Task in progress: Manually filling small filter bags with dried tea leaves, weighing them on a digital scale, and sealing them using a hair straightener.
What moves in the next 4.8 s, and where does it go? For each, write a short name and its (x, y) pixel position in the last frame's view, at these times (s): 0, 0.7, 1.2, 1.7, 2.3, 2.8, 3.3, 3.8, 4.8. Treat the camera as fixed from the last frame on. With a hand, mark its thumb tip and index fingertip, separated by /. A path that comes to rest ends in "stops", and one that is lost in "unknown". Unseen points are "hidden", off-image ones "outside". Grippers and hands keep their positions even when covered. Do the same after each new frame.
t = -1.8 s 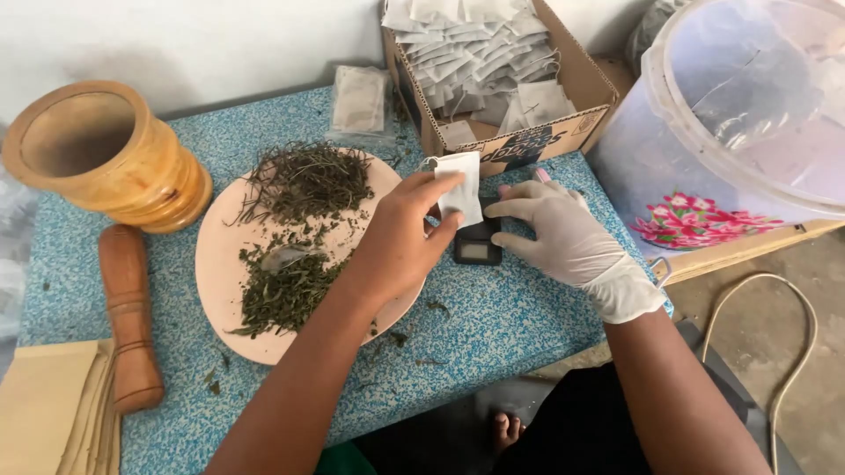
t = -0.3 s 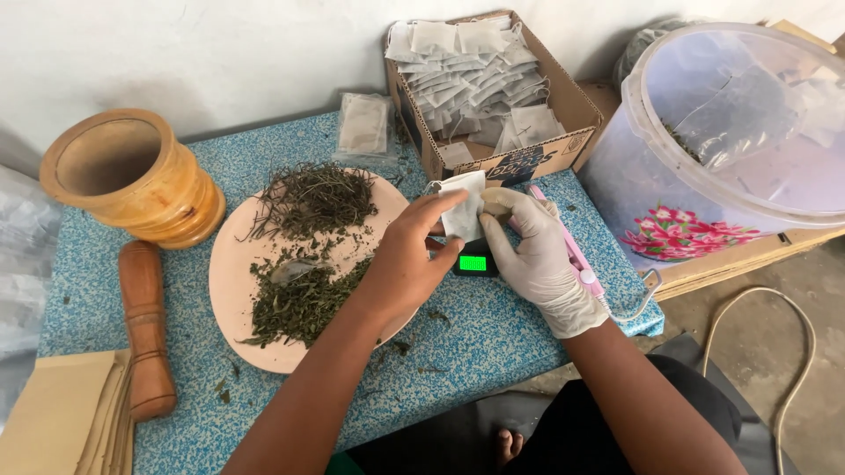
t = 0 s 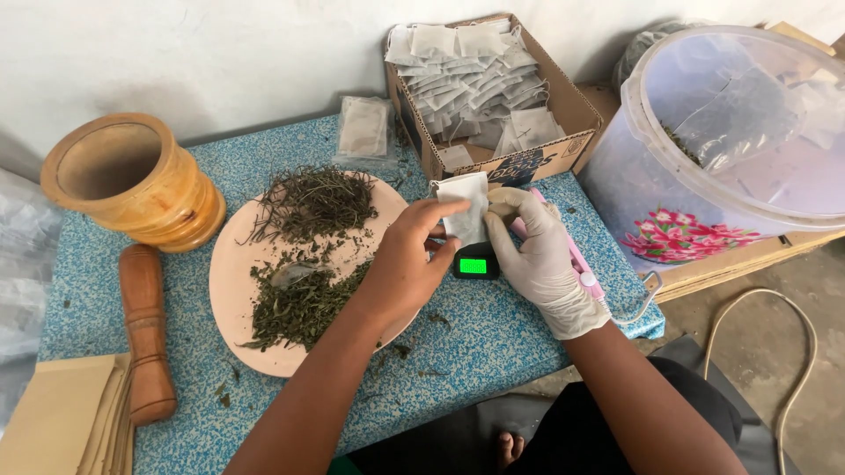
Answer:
white filter tea bag: (465, 207) (466, 206) (472, 222) (476, 224) (476, 224) (476, 224) (476, 224) (470, 224) (400, 207)
left hand: (453, 241)/(467, 200) (445, 234)/(463, 207) (451, 261)/(473, 243) (445, 250)/(471, 222) (445, 247)/(473, 223) (446, 246)/(474, 222) (446, 245)/(475, 219) (441, 242)/(470, 215) (401, 227)/(373, 171)
right hand: (486, 215)/(487, 201) (488, 215)/(478, 207) (489, 227)/(477, 219) (520, 217)/(503, 209) (519, 216)/(501, 210) (514, 215)/(500, 210) (500, 221)/(490, 210) (482, 229)/(485, 224) (418, 225)/(414, 217)

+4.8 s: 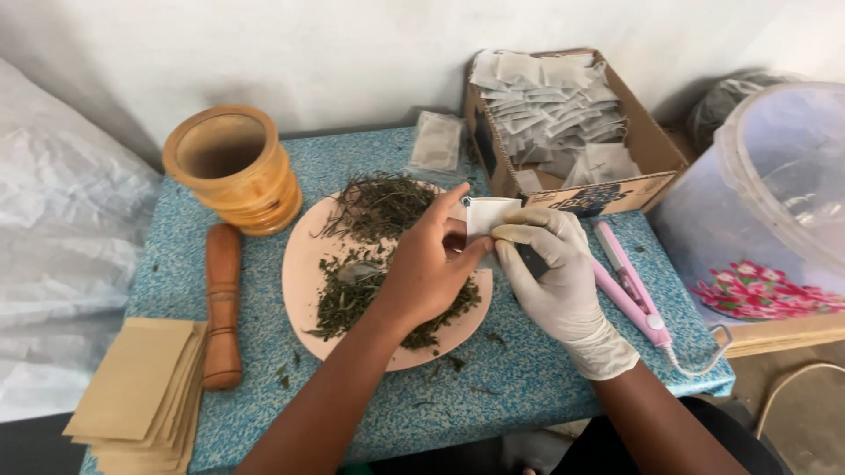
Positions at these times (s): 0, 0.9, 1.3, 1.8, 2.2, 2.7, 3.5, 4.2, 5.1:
white filter tea bag: (487, 222) (358, 223) (351, 220) (349, 210) (345, 211) (347, 211) (338, 208) (335, 207) (344, 227)
clear plastic spoon: (374, 270) (392, 267) (402, 250) (405, 237) (403, 229) (403, 225) (402, 211) (403, 208) (392, 224)
left hand: (483, 241)/(460, 185) (358, 228)/(351, 239) (350, 230)/(344, 232) (347, 218)/(341, 231) (343, 221)/(337, 227) (343, 222)/(339, 226) (335, 220)/(334, 224) (331, 218)/(330, 223) (343, 235)/(343, 194)
right hand: (497, 242)/(494, 233) (402, 272)/(406, 262) (408, 261)/(417, 257) (416, 243)/(424, 240) (417, 236)/(424, 233) (415, 233)/(421, 228) (423, 211)/(422, 205) (425, 212)/(423, 205) (418, 228)/(410, 218)

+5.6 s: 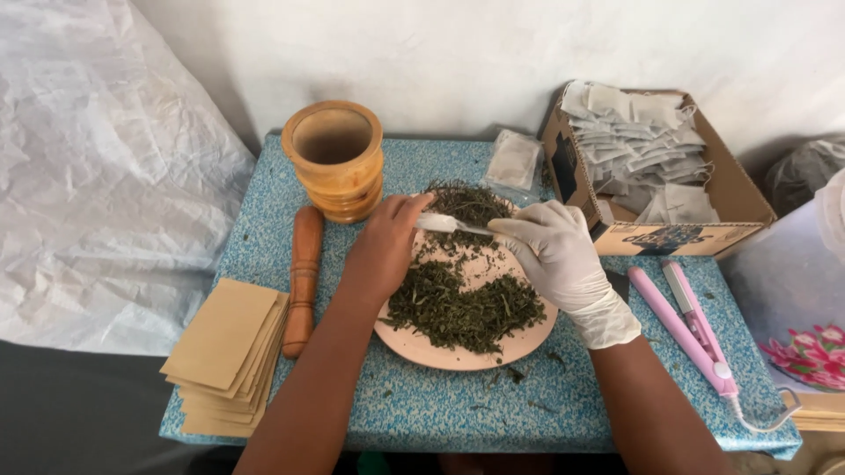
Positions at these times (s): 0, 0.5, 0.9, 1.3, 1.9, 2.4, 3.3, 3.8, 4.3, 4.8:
clear plastic spoon: (475, 230) (492, 223) (496, 219) (498, 216) (494, 223) stops
left hand: (414, 228)/(429, 195) (433, 241)/(436, 194) (428, 243)/(446, 198) (428, 244)/(453, 197) (432, 242)/(446, 200) (436, 243)/(444, 206) (429, 241)/(442, 211) stops
right hand: (500, 241)/(496, 227) (498, 226)/(528, 208) (510, 218)/(522, 209) (525, 213)/(530, 206) (521, 214)/(525, 207) (521, 219)/(519, 217) (520, 217)/(524, 216) (530, 210)/(529, 213) (522, 213)/(523, 212) (522, 213)/(521, 213)

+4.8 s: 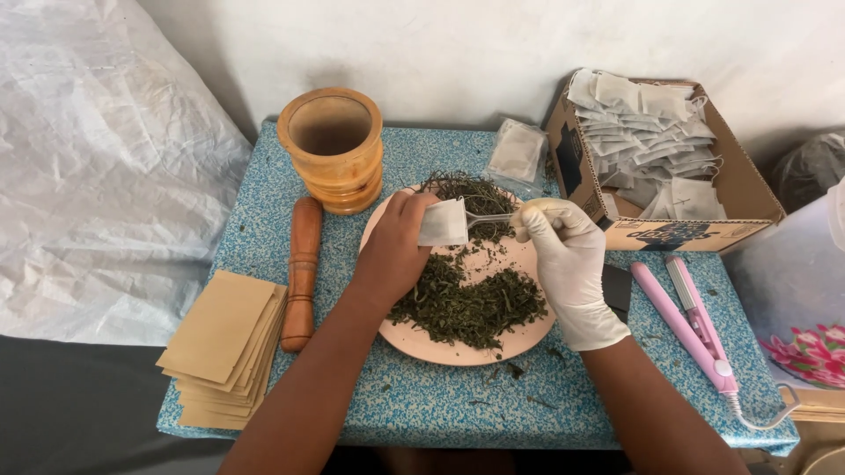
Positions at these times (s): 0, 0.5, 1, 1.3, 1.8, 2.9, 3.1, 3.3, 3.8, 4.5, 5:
clear plastic spoon: (491, 218) (490, 219) (491, 218) (484, 226) (493, 215) (505, 211) (511, 208) (515, 222) (519, 218) (489, 228) (478, 234)
left hand: (429, 231)/(436, 200) (422, 231)/(436, 201) (418, 230)/(435, 200) (424, 235)/(445, 207) (414, 228)/(432, 202) (437, 237)/(428, 205) (437, 236)/(426, 202) (438, 235)/(424, 201) (441, 240)/(430, 206) stops
right hand: (523, 206)/(521, 206) (520, 207)/(519, 207) (529, 202)/(526, 204) (508, 215)/(510, 212) (535, 200)/(534, 200) (556, 196)/(551, 196) (566, 193)/(560, 193) (566, 196)/(558, 198) (573, 201)/(568, 199) (524, 218)/(520, 213) (509, 226)/(507, 217)

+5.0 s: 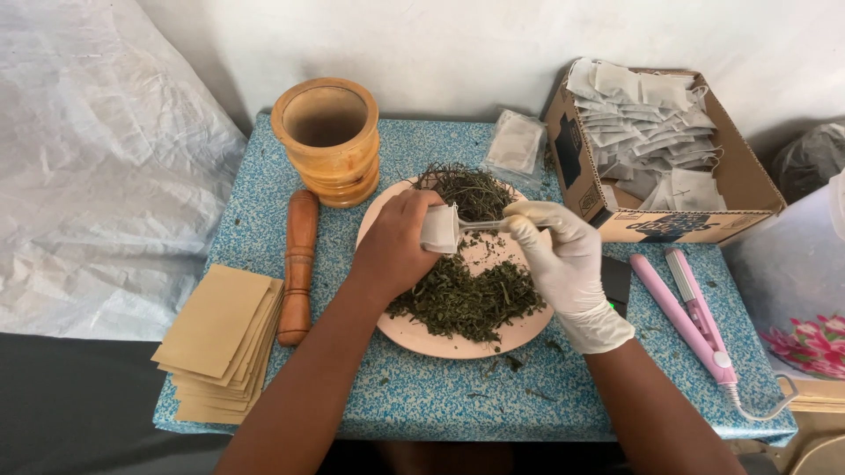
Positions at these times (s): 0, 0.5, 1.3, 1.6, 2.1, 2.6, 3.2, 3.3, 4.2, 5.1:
white filter tea bag: (438, 230) (441, 229) (443, 225) (447, 223) (450, 224) (452, 218) (455, 224) (454, 223) stops
clear plastic spoon: (477, 226) (477, 224) (482, 221) (484, 219) (488, 219) stops
left hand: (441, 236)/(439, 206) (443, 235)/(441, 204) (444, 233)/(443, 201) (445, 232)/(448, 200) (449, 234)/(450, 199) (452, 227)/(452, 195) (459, 233)/(458, 197) (458, 232)/(458, 196) (456, 234)/(449, 203) (462, 244)/(442, 198)
right hand: (508, 217)/(506, 208) (503, 218)/(506, 211) (511, 211)/(511, 205) (512, 209)/(514, 201) (515, 211)/(514, 201) (518, 210)/(518, 203) (513, 211)/(515, 201) (511, 214)/(513, 201) (527, 207)/(527, 200) (521, 208)/(518, 205)

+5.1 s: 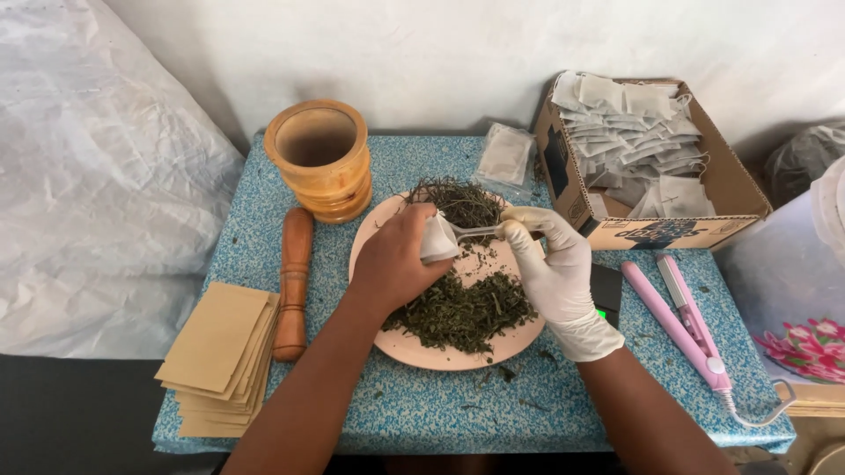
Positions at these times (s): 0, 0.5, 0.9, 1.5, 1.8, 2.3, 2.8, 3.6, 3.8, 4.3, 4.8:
white filter tea bag: (437, 239) (441, 231) (427, 217) (426, 212) (452, 224) (459, 220) (529, 195) (605, 267) (599, 274) (602, 277) (607, 278)
clear plastic spoon: (477, 232) (487, 220) (504, 201) (446, 276) (451, 281) stops
left hand: (451, 257)/(431, 213) (453, 254)/(436, 206) (444, 235)/(418, 190) (434, 230)/(405, 182) (448, 241)/(439, 198) (447, 234)/(469, 223) (522, 206)/(537, 190) (589, 275)/(601, 266) (580, 279)/(592, 279) (584, 283)/(591, 282) (591, 284)/(599, 276)
right hand: (504, 222)/(502, 219) (518, 213)/(514, 207) (536, 199)/(538, 195) (471, 274)/(465, 265) (465, 259)/(475, 247) (476, 242)/(466, 229) (532, 212)/(533, 198) (614, 278)/(605, 264) (608, 286)/(606, 276) (622, 284)/(615, 275) (637, 279)/(627, 265)

